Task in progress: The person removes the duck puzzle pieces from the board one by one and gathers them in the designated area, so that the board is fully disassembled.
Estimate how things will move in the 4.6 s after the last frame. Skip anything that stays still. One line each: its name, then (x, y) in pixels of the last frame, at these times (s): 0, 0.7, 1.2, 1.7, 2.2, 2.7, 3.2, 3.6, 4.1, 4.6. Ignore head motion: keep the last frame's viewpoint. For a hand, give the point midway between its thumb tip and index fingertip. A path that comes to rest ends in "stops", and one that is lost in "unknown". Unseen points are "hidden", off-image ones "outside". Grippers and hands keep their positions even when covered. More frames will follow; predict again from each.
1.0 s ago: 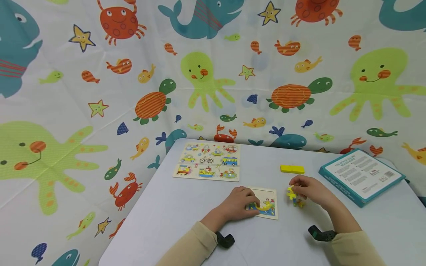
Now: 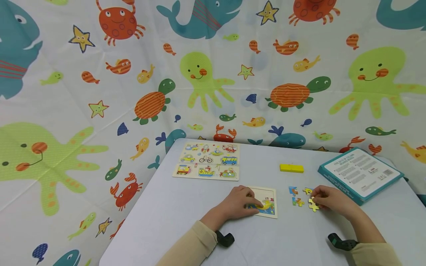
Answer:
yellow and pink edge puzzle piece: (268, 202) (268, 202) (268, 202) (268, 202) (267, 202) (267, 202) (267, 201) (267, 200) (276, 194) (307, 192)
right hand: (310, 200) (300, 197) (275, 193) (264, 198) (264, 201) (265, 202) (265, 199) (264, 197) (274, 190) (302, 189)

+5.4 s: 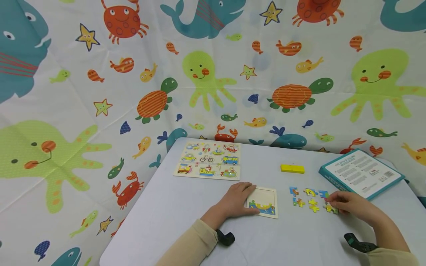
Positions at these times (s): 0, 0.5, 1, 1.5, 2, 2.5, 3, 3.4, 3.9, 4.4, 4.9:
right hand: (326, 203) (326, 204) (321, 199) (288, 193) (260, 195) (251, 200) stops

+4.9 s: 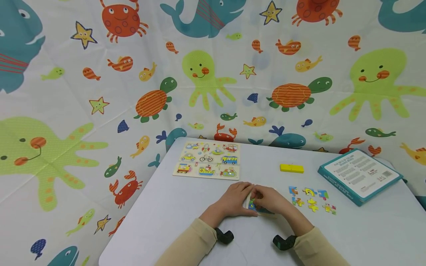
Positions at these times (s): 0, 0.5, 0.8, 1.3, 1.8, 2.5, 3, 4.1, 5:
blue and green corner puzzle piece: (252, 205) (257, 202) (265, 200) (284, 203) (297, 213) (300, 215) stops
right hand: (250, 202) (254, 198) (263, 196) (281, 199) (294, 207) (296, 211) (296, 211) (269, 198) (254, 204)

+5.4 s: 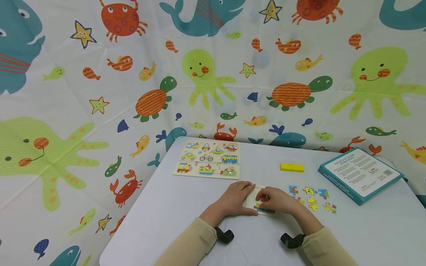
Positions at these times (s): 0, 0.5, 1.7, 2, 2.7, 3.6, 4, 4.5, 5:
blue and yellow edge puzzle piece: (262, 208) (262, 208) (261, 208) (261, 208) (286, 200) (316, 214) stops
right hand: (255, 205) (255, 207) (255, 206) (256, 203) (281, 195) (310, 209) (312, 212) (312, 212) (299, 202)

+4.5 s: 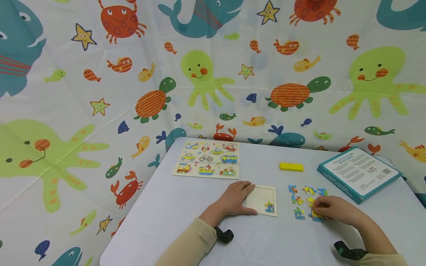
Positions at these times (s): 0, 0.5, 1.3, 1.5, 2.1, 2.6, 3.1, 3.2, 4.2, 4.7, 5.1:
blue and yellow corner puzzle piece: (270, 208) (270, 208) (270, 208) (269, 208) (269, 208) (269, 208) (269, 208) (269, 208) (270, 206) (296, 201) (317, 206)
right hand: (311, 212) (298, 202) (264, 202) (264, 204) (265, 207) (264, 206) (263, 205) (263, 205) (266, 202) (291, 197) (313, 202)

